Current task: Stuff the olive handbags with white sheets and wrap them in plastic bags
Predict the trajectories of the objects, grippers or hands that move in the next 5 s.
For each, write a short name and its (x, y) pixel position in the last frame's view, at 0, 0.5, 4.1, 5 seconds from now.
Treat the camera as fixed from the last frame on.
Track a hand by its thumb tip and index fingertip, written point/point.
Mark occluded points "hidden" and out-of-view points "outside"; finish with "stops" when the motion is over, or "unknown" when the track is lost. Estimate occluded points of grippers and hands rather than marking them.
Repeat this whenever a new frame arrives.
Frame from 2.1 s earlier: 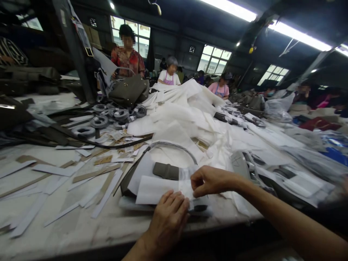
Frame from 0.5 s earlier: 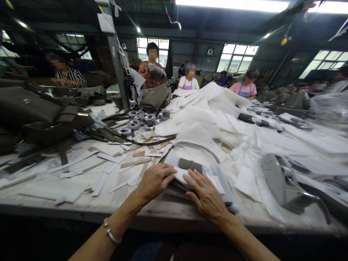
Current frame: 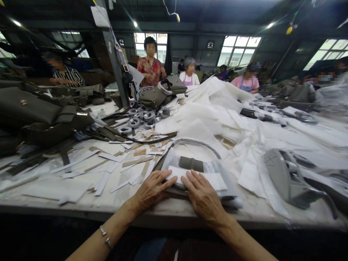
translucent wrapping strip: hidden hidden (203, 200) (179, 180)
left hand: (167, 188)/(175, 178) (178, 188)/(186, 181) (169, 189)/(176, 182) (171, 190)/(180, 182)
right hand: (190, 190)/(181, 178) (196, 191)/(190, 179) (220, 194)/(222, 195) (191, 151)/(189, 149)

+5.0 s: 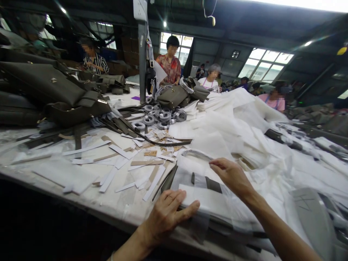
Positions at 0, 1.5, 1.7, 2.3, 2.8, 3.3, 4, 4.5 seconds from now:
olive handbag with white wrapping: (204, 199) (199, 166) (213, 172) (227, 210) (222, 206) stops
translucent wrapping strip: (202, 207) (174, 186) (183, 191) outside outside outside outside outside
left hand: (184, 210)/(197, 204) (167, 185)/(167, 174) (172, 186)/(175, 176) (188, 214)/(202, 208) (190, 216)/(204, 210) (188, 215)/(202, 211) (192, 211)/(201, 214) (193, 211)/(203, 211)
right hand: (210, 167)/(207, 164) (192, 194)/(191, 197) (194, 211)/(192, 215) outside (205, 222)/(193, 217) (224, 235)/(215, 223) outside/(198, 260) outside

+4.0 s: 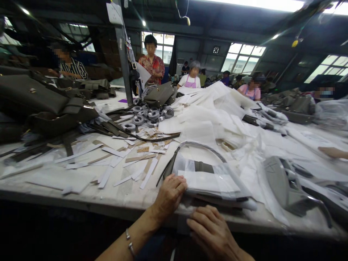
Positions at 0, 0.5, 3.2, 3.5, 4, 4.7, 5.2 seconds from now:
piece of clear tape: hidden hidden hidden (226, 188) (188, 181) (188, 173) hidden
left hand: (181, 188)/(188, 188) (182, 188)/(190, 186) (182, 197)/(197, 189) (191, 197)/(198, 188) (191, 194)/(195, 188) (190, 192)/(194, 187) (178, 181)/(178, 183)
right hand: (195, 227)/(187, 220) (196, 220)/(184, 222) (305, 212)/(308, 222) (229, 191)/(232, 199) (187, 187)/(191, 178) (191, 173)/(190, 173) (173, 168)/(175, 174)

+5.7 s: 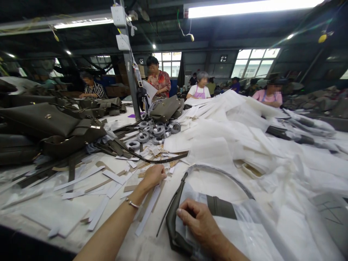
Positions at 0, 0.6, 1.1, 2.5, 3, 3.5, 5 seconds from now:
brown and white hang tag: (164, 173) (179, 156) (192, 200) (211, 192) (214, 186) (213, 185) (184, 173)
left hand: (165, 175)/(163, 175) (177, 165)/(172, 169) (189, 186)/(187, 184) (179, 174)/(181, 176) (184, 177)/(189, 175) (180, 175)/(182, 176) (175, 162)/(174, 167)
right hand: (179, 212)/(181, 219) (182, 181)/(180, 167) (187, 168)/(186, 172) (197, 170)/(200, 173) (191, 179)/(188, 181) (197, 185)/(190, 179) (176, 165)/(180, 169)

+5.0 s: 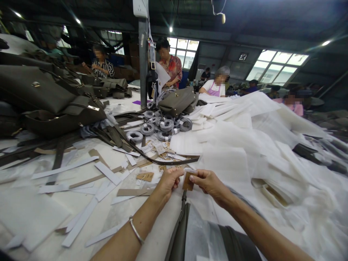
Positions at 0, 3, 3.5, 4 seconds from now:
brown and white hang tag: (189, 181) (183, 232) stops
coiled strap in white wrap: hidden hidden (166, 126) (172, 144)
left hand: (184, 170)/(181, 175) (190, 190)/(190, 193) (167, 141)/(165, 137) (174, 148)/(171, 144)

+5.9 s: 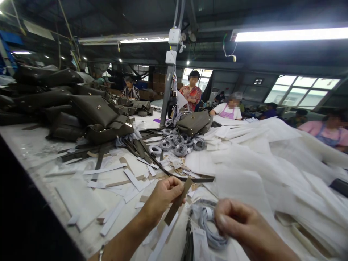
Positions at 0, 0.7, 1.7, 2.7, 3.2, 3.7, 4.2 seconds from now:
coiled strap in white wrap: (212, 226) (212, 226) (216, 229) (221, 223) (219, 223) (217, 219) (217, 219)
brown paper strip: (178, 202) (176, 222) (220, 212) (221, 221) (213, 204) (214, 193) (212, 192)
left hand: (188, 184)/(182, 191) (187, 201)/(186, 205) (209, 214)/(204, 200) (211, 207)/(214, 205) (213, 194)/(205, 203) unknown
right hand: (212, 211)/(216, 219) (182, 187)/(190, 198) (234, 212)/(235, 214) (230, 228)/(228, 230) (222, 213)/(220, 218) (226, 219)/(220, 221) (219, 212)/(217, 215)

